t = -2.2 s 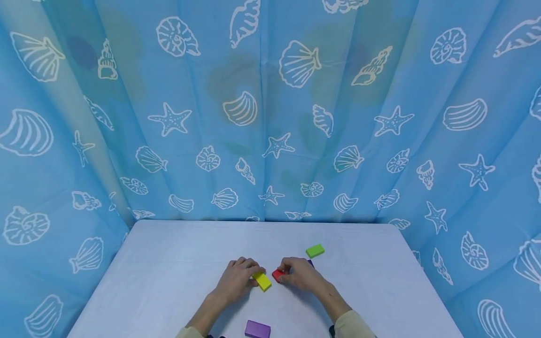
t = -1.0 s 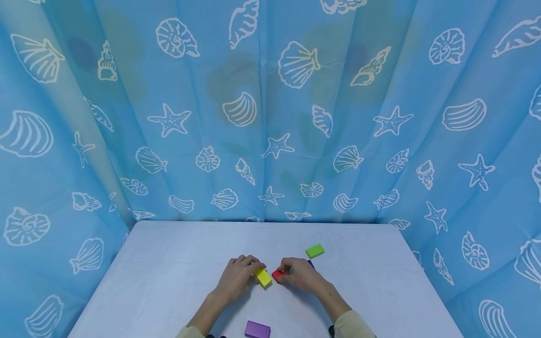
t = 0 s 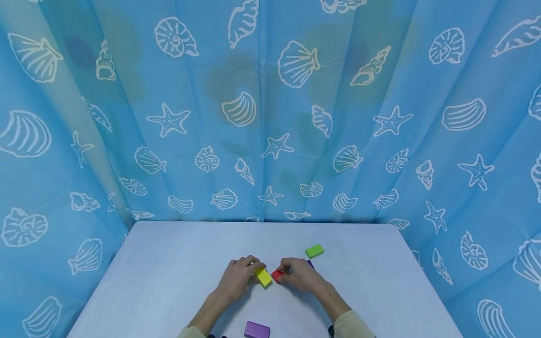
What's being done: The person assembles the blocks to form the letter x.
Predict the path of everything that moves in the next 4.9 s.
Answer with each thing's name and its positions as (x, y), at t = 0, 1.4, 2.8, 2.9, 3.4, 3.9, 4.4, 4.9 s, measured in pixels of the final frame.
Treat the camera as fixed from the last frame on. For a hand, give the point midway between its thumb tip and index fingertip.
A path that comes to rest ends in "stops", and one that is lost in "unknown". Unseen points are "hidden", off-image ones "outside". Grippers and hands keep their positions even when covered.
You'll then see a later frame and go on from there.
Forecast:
yellow rectangular block: (263, 276) (263, 272) (262, 268) (263, 268) (264, 268) stops
left hand: (267, 269) (267, 264) (266, 261) (266, 261) (267, 260) (269, 260) stops

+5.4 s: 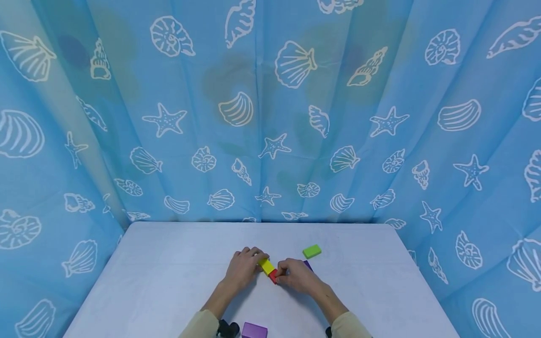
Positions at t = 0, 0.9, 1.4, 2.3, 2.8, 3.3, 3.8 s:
left hand: (270, 258) (270, 259) (270, 259) (270, 258) (267, 260) (268, 283) (266, 303)

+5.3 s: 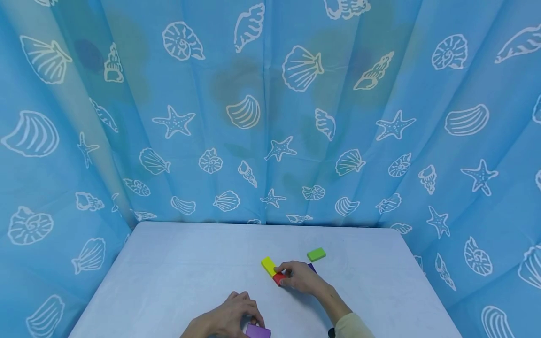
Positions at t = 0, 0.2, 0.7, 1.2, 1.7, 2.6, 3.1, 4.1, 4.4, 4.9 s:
light purple rectangular block: (258, 332) (258, 332) (258, 332) (258, 329) (259, 323) (262, 309) (263, 303) (265, 293) (265, 291) (266, 287)
left hand: (267, 327) (267, 327) (267, 326) (267, 322) (268, 317) (270, 304) (272, 300) (272, 291) (272, 287) (272, 284)

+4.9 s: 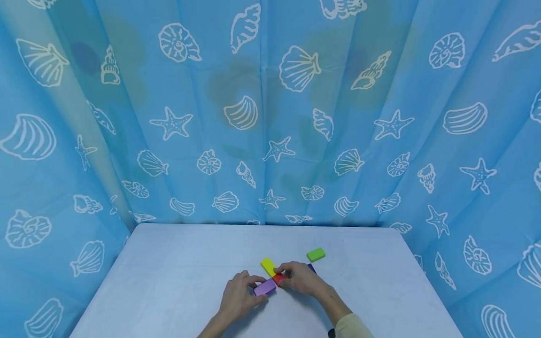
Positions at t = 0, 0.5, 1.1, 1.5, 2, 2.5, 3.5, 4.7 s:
left hand: (271, 285) (272, 284) (274, 284) (274, 284) (274, 284) (274, 284) (277, 269) (278, 269)

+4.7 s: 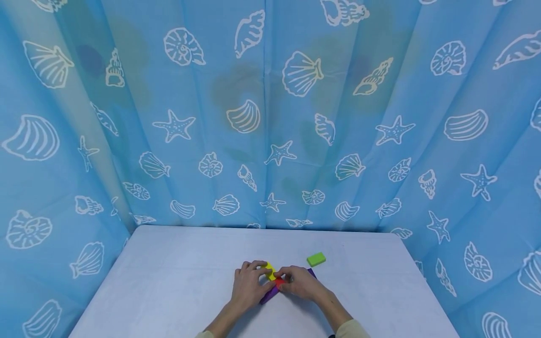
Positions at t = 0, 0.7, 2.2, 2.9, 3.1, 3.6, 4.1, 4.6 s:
right hand: (281, 278) (281, 278) (296, 267) (311, 271) stops

